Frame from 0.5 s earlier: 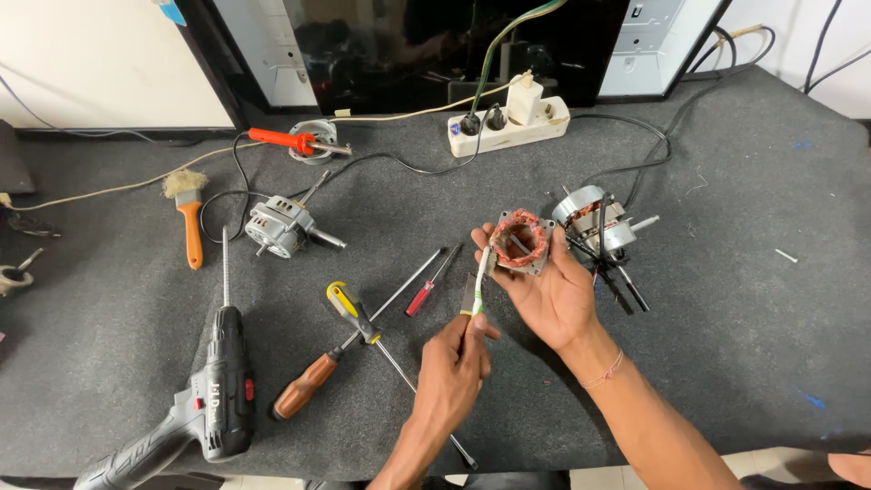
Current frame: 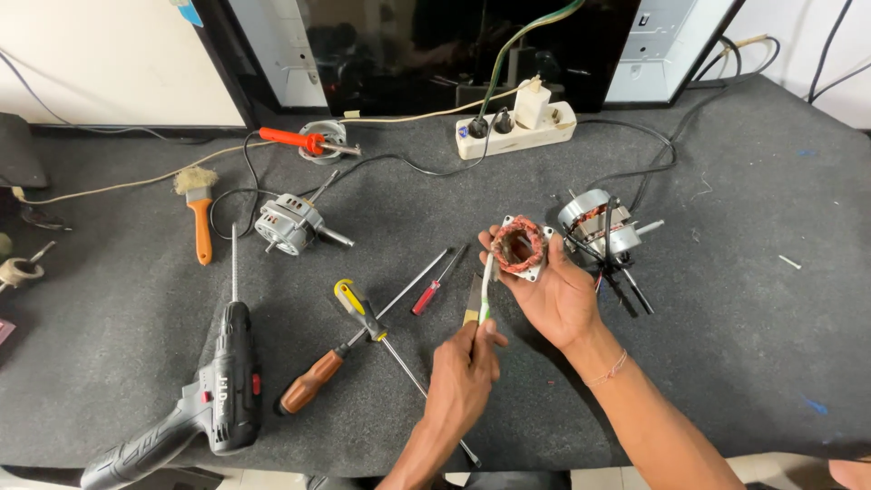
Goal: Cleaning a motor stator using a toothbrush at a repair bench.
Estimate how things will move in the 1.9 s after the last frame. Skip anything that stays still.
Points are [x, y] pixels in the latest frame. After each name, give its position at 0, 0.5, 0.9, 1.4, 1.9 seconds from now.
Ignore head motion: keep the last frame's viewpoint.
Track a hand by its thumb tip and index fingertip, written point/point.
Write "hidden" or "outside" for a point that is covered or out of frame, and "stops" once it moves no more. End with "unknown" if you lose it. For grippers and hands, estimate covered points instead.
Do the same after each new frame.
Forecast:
copper-wound motor stator: [520, 246] [520, 246] [528, 244] [498, 281] [494, 285]
green and white toothbrush: [485, 302] [518, 334] [477, 330] [465, 330] [442, 316]
left hand: [490, 320]/[505, 350] [517, 357]/[504, 378] [477, 349]/[465, 369] [464, 349]/[451, 362] [446, 330]/[435, 341]
right hand: [558, 240]/[515, 223] [557, 234]/[514, 223] [567, 230]/[524, 220] [467, 302]/[485, 254] [465, 303]/[476, 260]

